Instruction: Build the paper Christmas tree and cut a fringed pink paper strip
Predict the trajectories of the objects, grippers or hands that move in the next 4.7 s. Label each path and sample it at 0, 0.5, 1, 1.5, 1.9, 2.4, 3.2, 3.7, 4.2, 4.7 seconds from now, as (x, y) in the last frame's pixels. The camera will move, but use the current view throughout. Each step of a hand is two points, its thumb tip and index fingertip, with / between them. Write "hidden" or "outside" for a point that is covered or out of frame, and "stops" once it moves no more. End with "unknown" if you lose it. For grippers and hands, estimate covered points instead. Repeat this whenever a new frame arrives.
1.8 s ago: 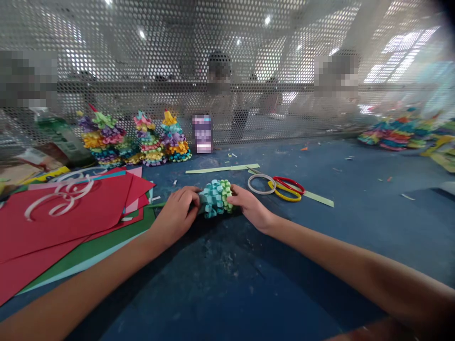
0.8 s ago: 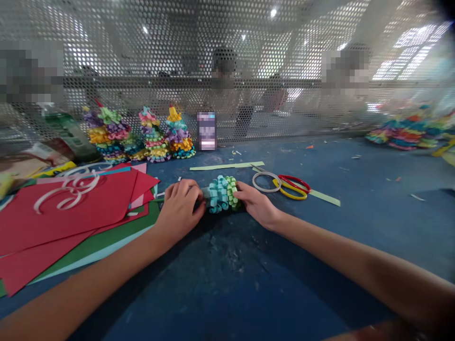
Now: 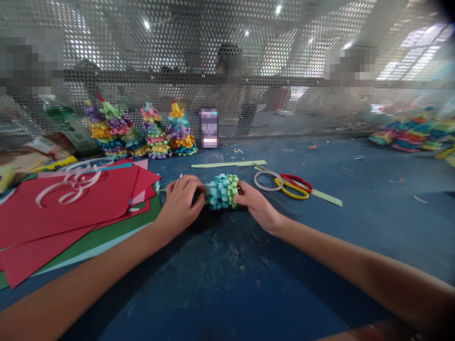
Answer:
green paper cone tree with blue and green curls: (214, 192) (212, 191) (211, 194) (212, 191) (215, 189) (216, 191) (215, 193) (214, 197) (217, 194) (224, 177)
left hand: (201, 194)/(203, 194) (204, 192)/(202, 183) (203, 196)/(206, 189) (198, 192)/(205, 185) (204, 193)/(207, 188) (203, 193)/(205, 193) (204, 195)/(203, 195) (204, 200)/(202, 200) (202, 198)/(201, 198) (199, 196)/(198, 196)
right hand: (233, 198)/(228, 191) (230, 207)/(227, 200) (228, 216)/(224, 208) (231, 201)/(228, 194) (234, 193)/(230, 188) (235, 192)/(232, 190) (234, 193)/(229, 190) (230, 188)/(228, 196) (237, 173)/(231, 187) (252, 163)/(236, 171)

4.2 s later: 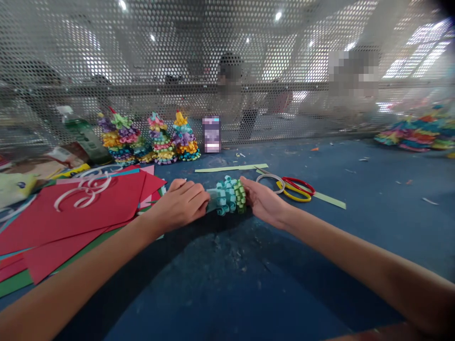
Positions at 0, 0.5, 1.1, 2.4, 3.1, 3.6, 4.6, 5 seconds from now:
green paper cone tree with blue and green curls: (220, 197) (226, 181) (228, 181) (220, 193) (219, 197) (217, 201) (214, 203) (209, 205)
left hand: (206, 202)/(205, 201) (202, 200)/(202, 200) (173, 182)/(174, 186) (212, 200)/(211, 194) (209, 199)/(207, 202) (211, 201)/(207, 192) (202, 199)/(211, 183) (201, 203)/(209, 192)
right hand: (238, 177)/(233, 190) (253, 167)/(237, 175) (255, 168)/(237, 174) (246, 173)/(223, 182) (234, 183)/(224, 189) (234, 184)/(226, 191) (234, 187)/(213, 195) (232, 188)/(217, 195)

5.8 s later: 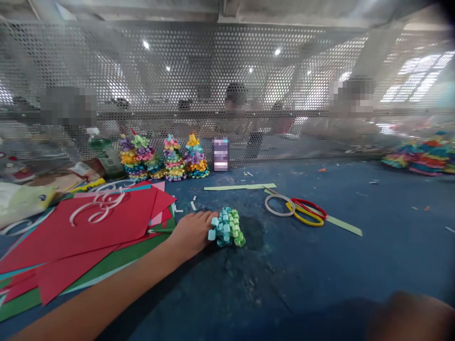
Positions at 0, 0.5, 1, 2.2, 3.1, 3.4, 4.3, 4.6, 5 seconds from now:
green paper cone tree with blue and green curls: (220, 226) (220, 230) (228, 231) (232, 213) (233, 213) (232, 211) (256, 181) (259, 183) (261, 186)
left hand: (213, 232)/(218, 219) (213, 229)/(223, 214) (214, 226)/(227, 220) (240, 228)/(236, 203) (234, 228)/(234, 220) (234, 228)/(230, 226) (210, 219)/(215, 212) (209, 220)/(215, 212) (215, 219)/(222, 216)

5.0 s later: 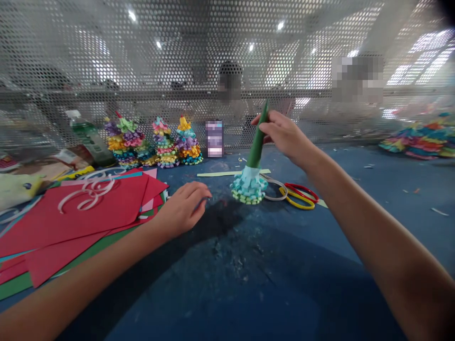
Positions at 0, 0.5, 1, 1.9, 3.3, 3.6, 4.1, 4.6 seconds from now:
green paper cone tree with blue and green curls: (252, 170) (241, 166) (233, 183) (230, 178) (232, 181) (238, 174) (245, 175) (232, 183)
left hand: (204, 203)/(211, 200) (221, 223)/(231, 211) (222, 224)/(233, 212) (219, 221)/(231, 211) (218, 217)/(222, 216) (219, 225)/(223, 229) (222, 220)/(229, 211) (216, 215)/(222, 216)
right hand: (261, 128)/(252, 126) (250, 121)/(245, 118) (222, 148)/(227, 145) (241, 131)/(242, 136) (238, 141)/(239, 146) (245, 137)/(246, 142) (250, 137)/(244, 140) (236, 145)/(235, 148)

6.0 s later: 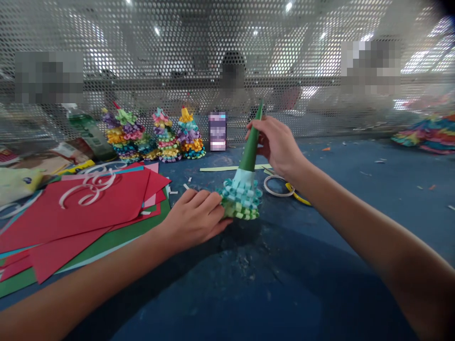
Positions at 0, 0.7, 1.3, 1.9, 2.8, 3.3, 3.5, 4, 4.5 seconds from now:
green paper cone tree with blue and green curls: (245, 175) (253, 180) (250, 181) (249, 182) (253, 183) (268, 164) (259, 173) (253, 184) (253, 183)
left hand: (227, 219)/(215, 216) (236, 224)/(242, 211) (232, 227)/(242, 223) (225, 223)/(236, 225) (221, 214)/(233, 213) (240, 263)/(253, 259) (229, 214)/(234, 193) (220, 216)/(235, 200) (222, 214)/(231, 212)
right hand: (253, 124)/(251, 130) (254, 129)/(256, 127) (262, 129)/(266, 124) (258, 127)/(262, 128) (262, 123)/(269, 132) (284, 111)/(289, 122) (278, 111)/(283, 123) (269, 124)/(275, 133) (265, 123)/(268, 130)

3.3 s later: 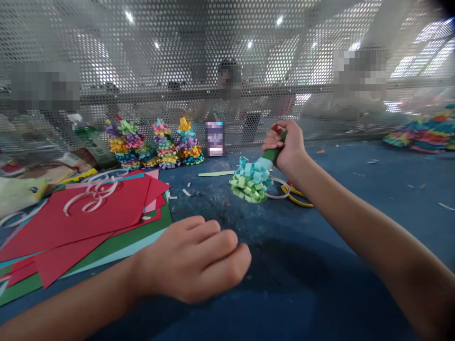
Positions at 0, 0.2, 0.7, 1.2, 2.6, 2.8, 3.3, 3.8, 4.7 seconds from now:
green paper cone tree with blue and green curls: (262, 168) (253, 176) (247, 187) (248, 186) (243, 181) (247, 173) (240, 183) stops
left hand: (234, 259)/(245, 254) (225, 215)/(228, 195) (217, 218)/(231, 202) (218, 216)/(225, 213) (219, 220)/(230, 222) (230, 234)/(236, 237) (220, 216)/(231, 211) (221, 228)/(233, 226) (223, 221)/(230, 216)
right hand: (274, 119)/(279, 129) (267, 120)/(272, 130) (259, 132)/(265, 139) (256, 130)/(259, 136) (246, 137)/(245, 147) (257, 129)/(256, 138) (246, 134)/(244, 147) (242, 142)/(243, 152) (242, 147)/(243, 154)

